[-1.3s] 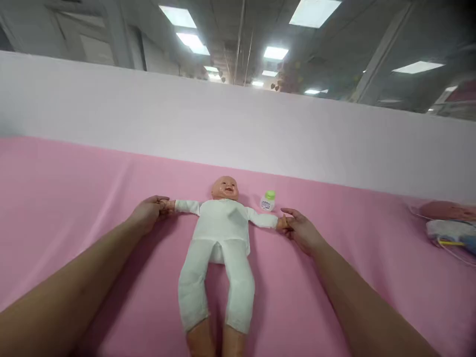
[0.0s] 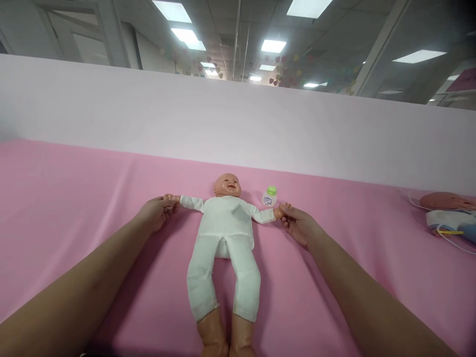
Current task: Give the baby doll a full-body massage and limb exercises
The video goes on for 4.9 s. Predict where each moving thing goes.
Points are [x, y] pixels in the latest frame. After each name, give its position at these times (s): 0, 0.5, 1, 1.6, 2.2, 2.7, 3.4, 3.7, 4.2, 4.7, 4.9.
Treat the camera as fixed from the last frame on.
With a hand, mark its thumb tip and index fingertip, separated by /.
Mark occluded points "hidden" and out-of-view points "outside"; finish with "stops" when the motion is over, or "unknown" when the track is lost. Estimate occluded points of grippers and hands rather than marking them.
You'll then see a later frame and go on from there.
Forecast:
left hand: [178, 201]/[176, 199] [179, 191]/[179, 196] [213, 218]/[222, 209] [211, 217]/[217, 203] [184, 201]/[182, 201] unknown
right hand: [281, 208]/[281, 208] [277, 204]/[279, 204] [252, 226]/[244, 214] [256, 228]/[251, 215] [276, 209]/[278, 209] [278, 210]/[284, 207] [252, 228]/[242, 218] [253, 226]/[244, 214] [276, 207]/[277, 204] [274, 206]/[284, 197] [265, 213]/[273, 195]

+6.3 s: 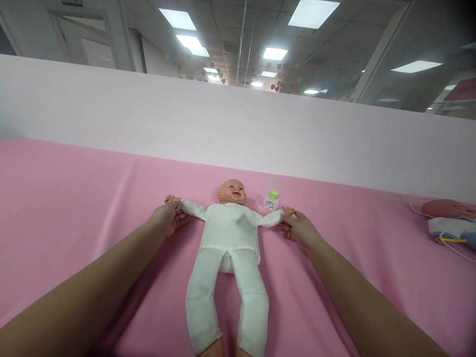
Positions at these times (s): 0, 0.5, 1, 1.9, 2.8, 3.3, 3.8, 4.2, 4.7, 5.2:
left hand: [184, 203]/[185, 203] [191, 199]/[190, 194] [214, 220]/[222, 208] [187, 201]/[187, 202] [212, 217]/[217, 206] [209, 219]/[219, 206] [187, 202]/[186, 201] [187, 200]/[185, 200] [212, 216]/[211, 206] [220, 226]/[227, 219]
right hand: [280, 214]/[282, 209] [281, 207]/[282, 201] [259, 234]/[250, 221] unknown

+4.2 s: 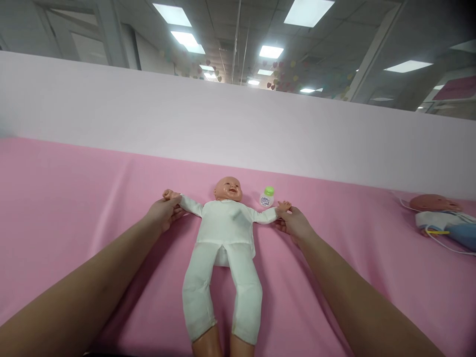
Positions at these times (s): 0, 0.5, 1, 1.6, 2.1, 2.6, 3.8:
left hand: [183, 198]/[181, 198] [208, 213]/[207, 204] [215, 223]/[222, 216] [194, 197]/[194, 197] [188, 196]/[186, 198] [210, 224]/[221, 216] [185, 200]/[184, 202]
right hand: [275, 208]/[279, 205] [254, 229]/[248, 219] [247, 238]/[233, 234] [272, 207]/[278, 198] [275, 208]/[280, 201] [248, 228]/[241, 217] unknown

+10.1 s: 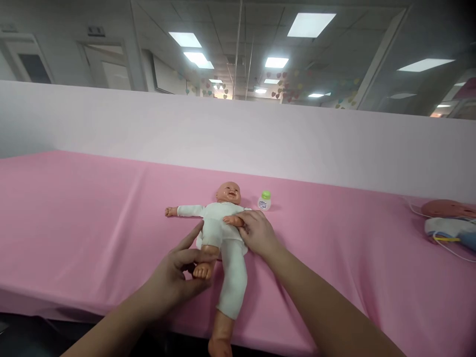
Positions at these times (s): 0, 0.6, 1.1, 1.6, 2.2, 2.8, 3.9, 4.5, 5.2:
left hand: [212, 276]/[215, 261] [199, 295]/[204, 275] [175, 341]/[187, 317] [207, 279]/[215, 264] [196, 292]/[199, 271] [177, 339]/[185, 312] [201, 280]/[203, 261] [178, 329]/[183, 306] [218, 266]/[218, 249]
right hand: [242, 226]/[234, 219] [251, 218]/[252, 208] [273, 213]/[279, 209] [242, 228]/[236, 214] [249, 219]/[249, 207] [274, 216]/[287, 211] [253, 215]/[256, 201] [273, 216]/[281, 212] [240, 230]/[229, 221]

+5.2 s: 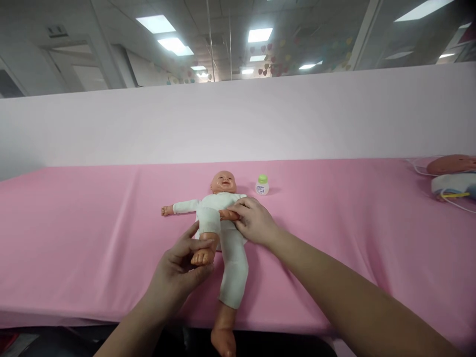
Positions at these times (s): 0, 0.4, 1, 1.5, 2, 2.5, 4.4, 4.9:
left hand: [214, 261]/[213, 243] [194, 307]/[194, 285] [190, 320]/[190, 296] [203, 266]/[207, 247] [195, 304]/[201, 281] [188, 343]/[194, 311] unknown
right hand: [238, 219]/[225, 212] [264, 191]/[270, 181] [273, 195]/[285, 187] [237, 218]/[227, 212] [256, 196]/[262, 185] unknown

